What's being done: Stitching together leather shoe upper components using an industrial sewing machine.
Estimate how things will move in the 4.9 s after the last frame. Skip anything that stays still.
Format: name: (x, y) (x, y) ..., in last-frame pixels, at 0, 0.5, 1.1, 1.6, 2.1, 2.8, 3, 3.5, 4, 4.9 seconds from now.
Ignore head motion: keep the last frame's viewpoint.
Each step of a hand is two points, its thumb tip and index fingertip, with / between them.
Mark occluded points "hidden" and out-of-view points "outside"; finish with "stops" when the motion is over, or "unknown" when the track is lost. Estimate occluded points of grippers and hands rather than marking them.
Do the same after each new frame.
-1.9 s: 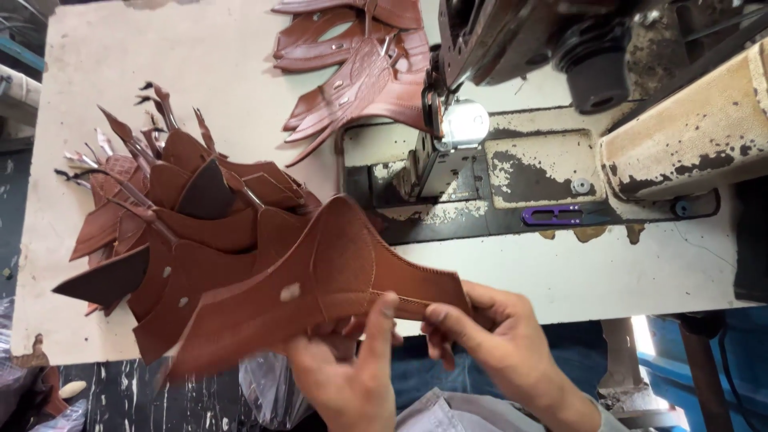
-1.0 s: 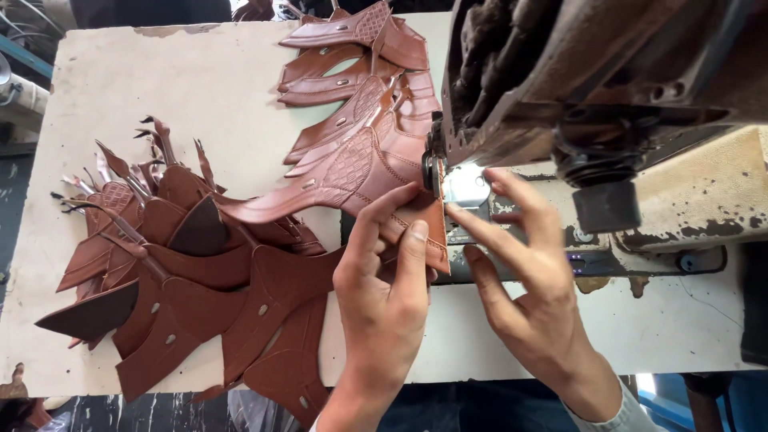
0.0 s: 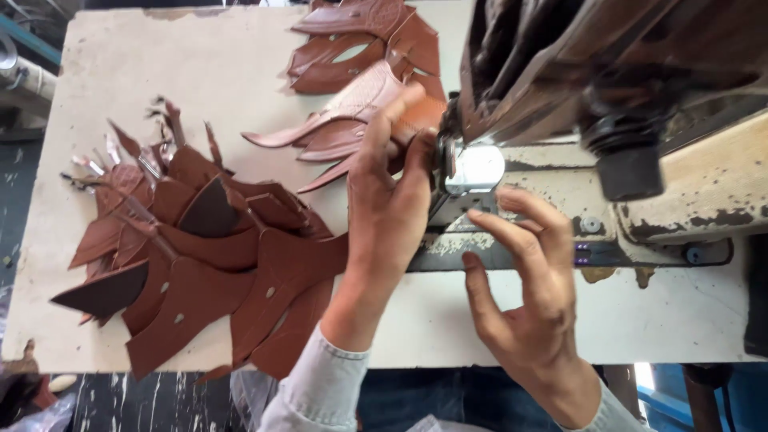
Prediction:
stack of brown leather uppers: (186, 240) (186, 240) (186, 240) (160, 250) (231, 299) (466, 312) (462, 308) (452, 304) stops
brown leather shoe upper: (366, 108) (391, 158) (391, 158) (391, 158) (391, 158) (391, 158) (391, 158) (391, 158) (391, 158) hidden
brown leather shoe upper: (286, 270) (279, 282) (282, 340) (200, 350) (256, 372) (491, 375) (492, 345) (410, 286) (370, 158) (387, 103)
left hand: (422, 142)/(410, 102) (278, 335)/(233, 302) (309, 388)/(263, 361) (211, 406)/(167, 367) (233, 357)/(200, 283) (498, 406)/(413, 317) (492, 394)/(491, 319) (508, 388)/(456, 316) (431, 197)/(432, 170) (433, 137)/(435, 107)
right hand: (468, 254)/(463, 206) (378, 334)/(367, 299) (362, 325)/(345, 282) (220, 298)/(203, 230) (267, 353)/(289, 238) (532, 403)/(526, 325) (532, 380)/(528, 306) (483, 327)/(479, 315) (494, 239)/(475, 194) (497, 334)/(509, 277)

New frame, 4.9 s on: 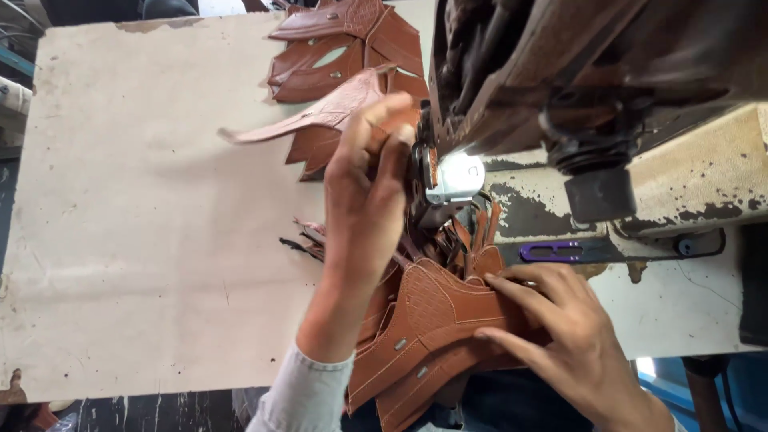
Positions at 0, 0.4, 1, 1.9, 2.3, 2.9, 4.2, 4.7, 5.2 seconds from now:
brown leather shoe upper: (348, 106) (374, 131) (374, 131) hidden hidden hidden hidden hidden hidden
brown leather shoe upper: (438, 306) (437, 306) (336, 187) (333, 107) (349, 140) (349, 140) hidden hidden hidden
brown leather shoe upper: hidden hidden (440, 318) (440, 318) (398, 249) (341, 169) (393, 94) stops
brown leather shoe upper: hidden hidden hidden hidden hidden hidden (482, 375) (307, 241) (314, 180)
left hand: (401, 137)/(401, 106) (462, 367)/(452, 321) (403, 234)/(391, 189) (398, 151)/(387, 118) (472, 351)/(438, 287) (406, 216)/(399, 184) (472, 405)/(470, 365) (419, 311)/(398, 253) (397, 225)/(393, 185)
right hand: (485, 336)/(493, 277) (486, 331)/(504, 286) (469, 231)/(453, 193) (497, 348)/(505, 279) (491, 312)/(485, 300) (477, 258)/(440, 206) (524, 383)/(524, 354) (473, 271)/(454, 252) (478, 266)/(434, 219)

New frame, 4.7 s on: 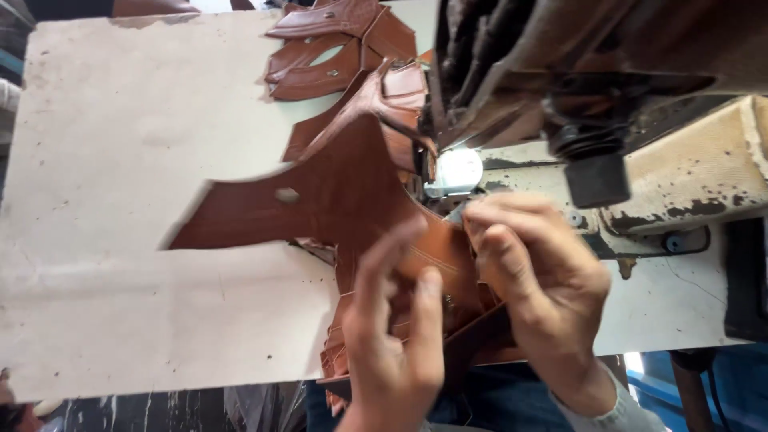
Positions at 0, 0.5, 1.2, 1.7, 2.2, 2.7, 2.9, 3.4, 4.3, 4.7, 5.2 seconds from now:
brown leather shoe upper: (354, 192) (352, 150) (369, 129) (390, 35) stops
brown leather shoe upper: (462, 342) (462, 342) (450, 376) (452, 349) (379, 195) (357, 150) (343, 130) (362, 122) (362, 122) hidden hidden
brown leather shoe upper: hidden hidden hidden hidden hidden hidden hidden (505, 315) (333, 131) (332, 93) (366, 109)
left hand: (431, 282)/(414, 228) (411, 204)/(408, 168) (414, 185)/(396, 137) (435, 354)/(437, 314) (424, 226)/(415, 188) (416, 197)/(413, 166) (412, 160)/(411, 137) (420, 229)/(408, 191) (404, 184)/(406, 153) (396, 145)/(403, 120) (408, 203)/(397, 164)
right hand: (481, 246)/(463, 229) (484, 245)/(446, 199) (523, 351)/(525, 306) (492, 359)/(481, 342) (475, 239)/(464, 197) (478, 252)/(447, 186) (493, 256)/(455, 188) (538, 336)/(543, 294) (484, 244)/(447, 182) (490, 248)/(441, 177) (533, 342)/(541, 283)

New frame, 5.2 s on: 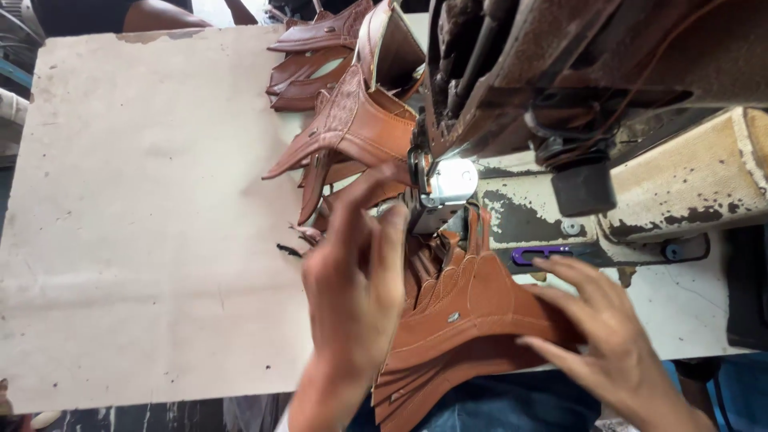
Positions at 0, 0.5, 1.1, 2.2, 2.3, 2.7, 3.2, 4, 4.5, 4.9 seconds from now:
brown leather shoe upper: (486, 306) (343, 280) (329, 148) (339, 126) (339, 126) (339, 126) (339, 126) hidden hidden hidden
brown leather shoe upper: hidden hidden (447, 300) (419, 312) (392, 321) (320, 206) (329, 144) (334, 129) stops
brown leather shoe upper: hidden hidden hidden hidden hidden (449, 308) (449, 308) (471, 319) (325, 202) (331, 164)
left hand: (395, 206)/(383, 167) (440, 318)/(411, 266) (390, 187)/(390, 157) (426, 339)/(421, 297) (446, 379)/(445, 335) (400, 256)/(385, 205) (397, 195)/(396, 160) (408, 283)/(396, 246) (398, 244)/(379, 191) (404, 214)/(400, 172)
right hand: (526, 343)/(532, 284) (461, 293)/(442, 275) (472, 246)/(425, 193) (489, 333)/(482, 313) (468, 339)/(459, 320) (467, 236)/(449, 205) (464, 246)/(425, 194) (530, 325)/(527, 302) (458, 243)/(447, 197) (463, 247)/(425, 202)

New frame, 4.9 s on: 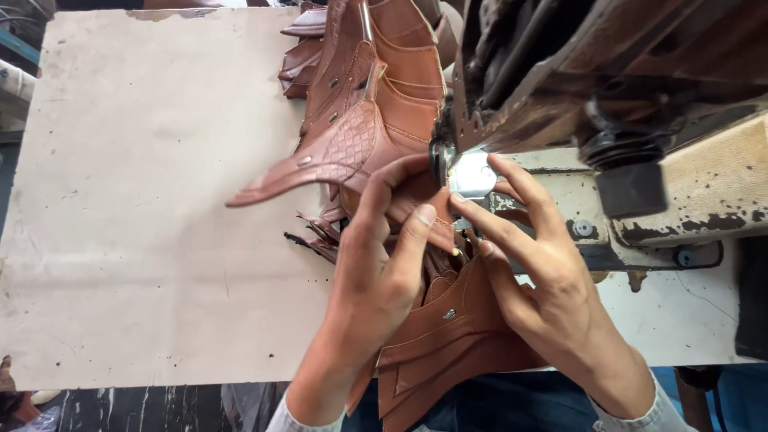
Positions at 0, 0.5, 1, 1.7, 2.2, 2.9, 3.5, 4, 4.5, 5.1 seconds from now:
brown leather shoe upper: (354, 150) (362, 100) (374, 122) (374, 122) hidden hidden hidden hidden hidden hidden
brown leather shoe upper: (474, 306) (474, 306) (414, 336) (343, 150) (341, 90) (392, 59) (392, 59) (392, 59) hidden hidden
brown leather shoe upper: hidden hidden hidden (477, 315) (477, 315) (337, 270) (361, 130) (360, 98) (372, 137) (372, 137)
brown leather shoe upper: hidden hidden hidden hidden hidden hidden (462, 322) (462, 322) (478, 325) (359, 193)
left hand: (430, 208)/(428, 162) (425, 150)/(438, 113) (473, 375)/(454, 325) (411, 202)/(416, 164) (411, 136)/(415, 107) (457, 319)/(426, 249) (423, 191)/(429, 154) (426, 146)/(426, 108) (462, 362)/(455, 315) (422, 239)/(416, 184)
right hand: (491, 248)/(455, 196) (520, 315)/(521, 252) (509, 356)/(502, 336) (484, 255)/(451, 196) (513, 304)/(522, 235) (472, 290)/(455, 274) (501, 252)/(459, 193) (526, 320)/(536, 260) (529, 343)/(531, 305) (490, 235)/(477, 204)

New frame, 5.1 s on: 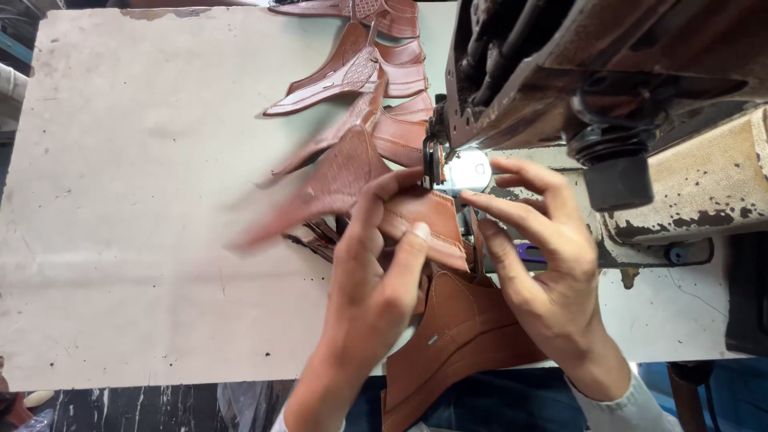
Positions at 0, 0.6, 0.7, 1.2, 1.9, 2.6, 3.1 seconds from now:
brown leather shoe upper: (354, 180) (355, 100) (346, 92) (359, 135) (359, 135) hidden hidden
brown leather shoe upper: (458, 318) (458, 318) (458, 318) (468, 322) (350, 155) (360, 90) (383, 140)
brown leather shoe upper: hidden hidden hidden hidden (460, 346) (460, 346) (492, 358)
left hand: (415, 226)/(410, 172) (413, 149)/(423, 116) (416, 131)/(427, 106) (435, 308)/(427, 259) (415, 201)/(417, 164) (421, 125)/(428, 97) (435, 346)/(431, 307)
right hand: (482, 224)/(469, 193) (489, 240)/(454, 180) (493, 250)/(475, 186) (511, 321)/(519, 306) (486, 247)/(452, 195) (502, 296)/(497, 239) (548, 362)/(556, 344)

